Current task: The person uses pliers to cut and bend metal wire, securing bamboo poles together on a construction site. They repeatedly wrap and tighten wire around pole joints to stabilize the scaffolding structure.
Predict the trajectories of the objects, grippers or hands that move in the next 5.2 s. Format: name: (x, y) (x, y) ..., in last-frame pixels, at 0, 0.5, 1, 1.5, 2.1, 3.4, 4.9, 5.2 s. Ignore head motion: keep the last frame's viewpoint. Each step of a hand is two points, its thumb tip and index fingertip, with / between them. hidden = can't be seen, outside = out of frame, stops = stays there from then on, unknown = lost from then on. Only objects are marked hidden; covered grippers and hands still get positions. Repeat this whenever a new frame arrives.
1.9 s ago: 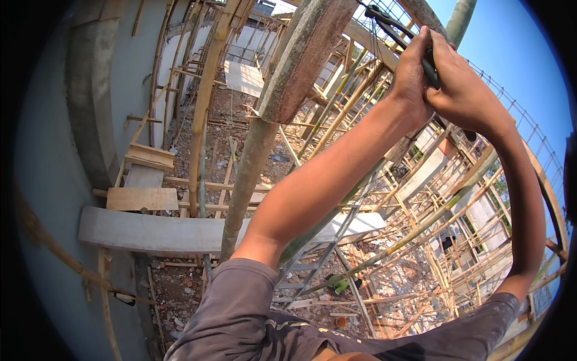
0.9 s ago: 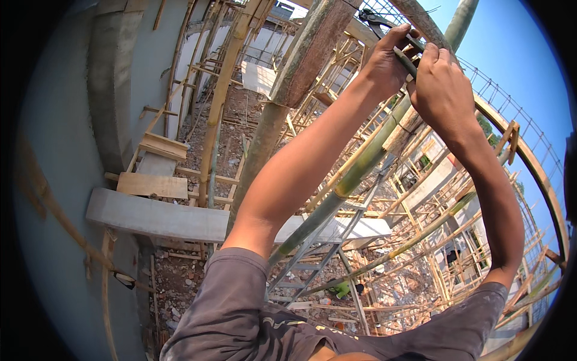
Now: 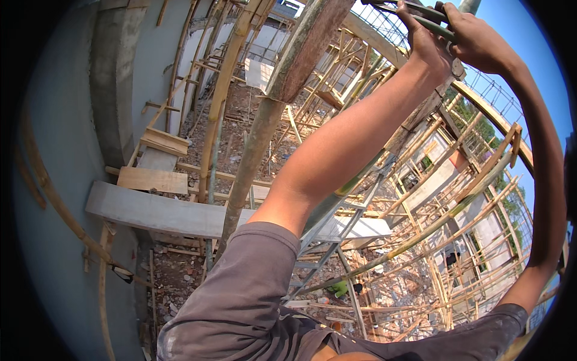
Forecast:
green-handled pincer pliers: (417, 14) (418, 25) (415, 21) (416, 35) (404, 36) (415, 89) (392, 39) (396, 43)
left hand: (403, 3)/(436, 12) (404, 4)/(427, 11) (404, 9)/(423, 19) (410, 10)/(423, 27) (405, 28)/(425, 34) (357, 4)/(369, 5) (378, 47)/(395, 64) (384, 44)/(404, 58)
right hand: (448, 41)/(442, 24) (455, 41)/(449, 43) (463, 52)/(455, 27) (443, 34)/(422, 59) (428, 72)/(437, 55) (456, 105)/(461, 113) (424, 48)/(427, 53) (425, 43)/(430, 49)

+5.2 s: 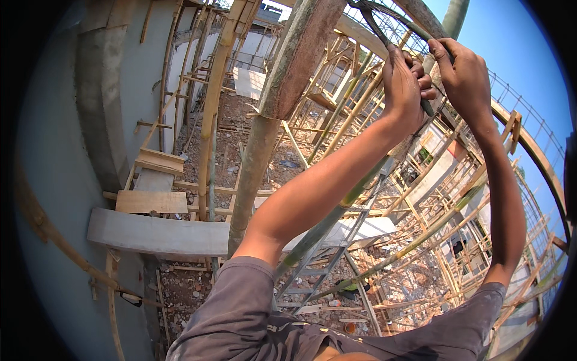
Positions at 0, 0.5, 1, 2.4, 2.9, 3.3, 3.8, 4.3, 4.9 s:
green-handled pincer pliers: (398, 42) (396, 40) (405, 37) (410, 22) (414, 9) outside outside outside outside
left hand: (385, 43)/(408, 58) (394, 39)/(403, 49) (399, 49)/(426, 59) (417, 13)/(431, 29) outside/(439, 13) (433, 34)/(423, 43) (330, 48)/(283, 37) (330, 55)/(290, 39) (322, 52)/(291, 40)
right hand: (431, 41)/(435, 46) (433, 57)/(414, 53) (423, 72)/(412, 73) (443, 65)/(441, 49) (457, 33)/(443, 4) outside outside outside outside

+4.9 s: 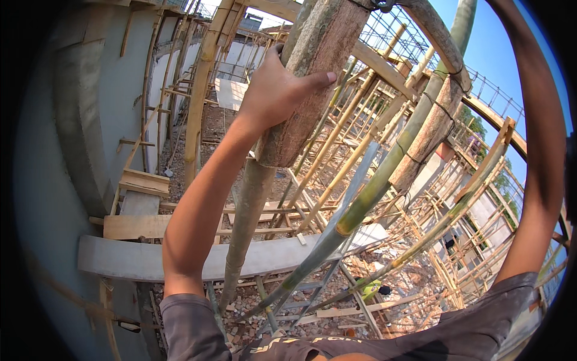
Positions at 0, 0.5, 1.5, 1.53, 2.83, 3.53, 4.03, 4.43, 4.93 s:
green-handled pincer pliers: (386, 4) (443, 31) (438, 68) (437, 71) (416, 60) (426, 66) (419, 41) (425, 57) (421, 47)
twisted black tie wire: (366, 6) (365, 8) (362, 12) (362, 16) hidden (360, 9) (359, 9) (362, 11) (366, 19)
left hand: (332, 80)/(290, 60) (327, 78)/(267, 63) (452, 57)/(455, 71) (455, 65)/(456, 76) (398, 30)/(425, 36) (438, 41)/(435, 62) (439, 21)/(450, 38) (435, 38)/(441, 55) (442, 48)/(424, 64)
right hand: outside (484, 20)/(480, 11) (464, 105)/(447, 107) (458, 114)/(445, 110) (453, 63)/(442, 73) (447, 112)/(417, 99) (473, 77)/(467, 60) (450, 128)/(453, 92) (458, 99)/(472, 84)

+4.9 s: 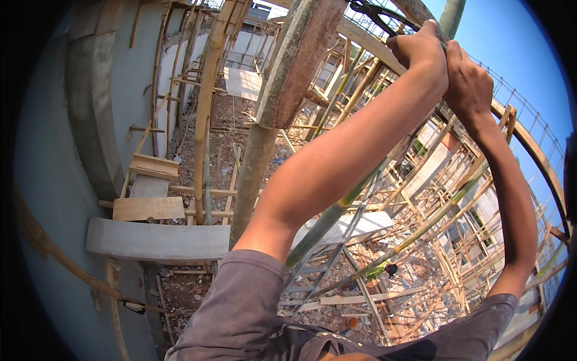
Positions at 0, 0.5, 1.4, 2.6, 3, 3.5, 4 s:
green-handled pincer pliers: (401, 23) (398, 30) (400, 32) (401, 32) (401, 40) (390, 38) (405, 10)
left hand: (422, 23)/(407, 40) (420, 41)/(415, 36) (432, 37)/(415, 44) (431, 34)/(427, 47) (415, 33)/(417, 46) (416, 44)/(403, 40) (438, 13)/(418, 18)
right hand: (440, 69)/(451, 53) (420, 82)/(432, 53) (431, 63)/(437, 41) (431, 70)/(442, 47) (420, 85)/(429, 56) (403, 88)/(410, 55) (439, 38)/(442, 19)

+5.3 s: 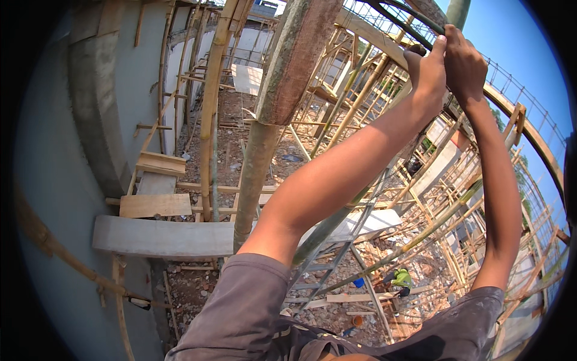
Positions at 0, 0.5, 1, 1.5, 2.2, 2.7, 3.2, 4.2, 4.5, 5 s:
green-handled pincer pliers: (410, 23) (387, 40) (281, 192) (186, 289) (173, 306) (181, 310) (174, 311) (180, 316) (197, 317) (235, 305)
twisted black tie wire: hidden hidden (352, 6) (353, 14) hidden hidden hidden outside outside outside
left hand: (440, 39)/(427, 45) (393, 44)/(402, 48) (297, 198)/(306, 196) (191, 282)/(198, 283) (175, 301)/(183, 302) (182, 305)/(188, 306) (176, 308)/(183, 309) (179, 311)/(186, 311) (199, 313)/(206, 312) (244, 304)/(247, 305)
right hand: (442, 44)/(447, 24) (415, 53)/(415, 68) (328, 197)/(328, 176) outside outside/(350, 11) (350, 5)/(339, 10) (342, 8)/(338, 3) (324, 27)/(304, 28) (300, 29)/(283, 32) (280, 264)/(273, 255)

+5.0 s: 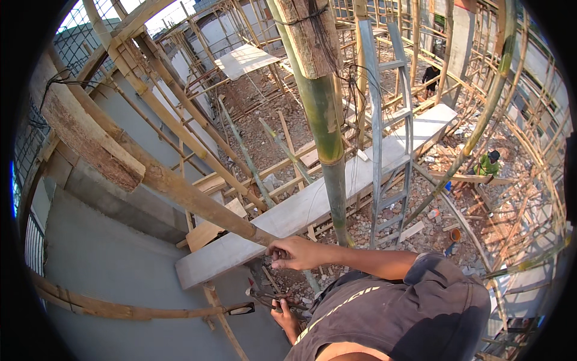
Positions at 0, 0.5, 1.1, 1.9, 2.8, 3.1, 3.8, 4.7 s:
green-handled pincer pliers: (273, 302) (314, 263) (313, 277) (320, 245) (256, 284) (260, 300) (233, 287) (250, 286)
thin wire strand: hidden hidden hidden (340, 206) (341, 205) (330, 210) (314, 293) (306, 284)
left hand: (282, 299)/(286, 298) (326, 268)/(328, 266) (319, 273)/(321, 273) (333, 251)/(340, 253) (265, 284)/(274, 282) (263, 299)/(274, 291) (216, 285)/(228, 283) (234, 281)/(247, 281)
right hand: (273, 267)/(271, 255) (389, 100)/(387, 85) (371, 31)/(365, 40) (342, 220)/(341, 217) (344, 210)/(342, 215) (333, 217)/(328, 223) (326, 282)/(318, 282) (317, 288)/(312, 285)

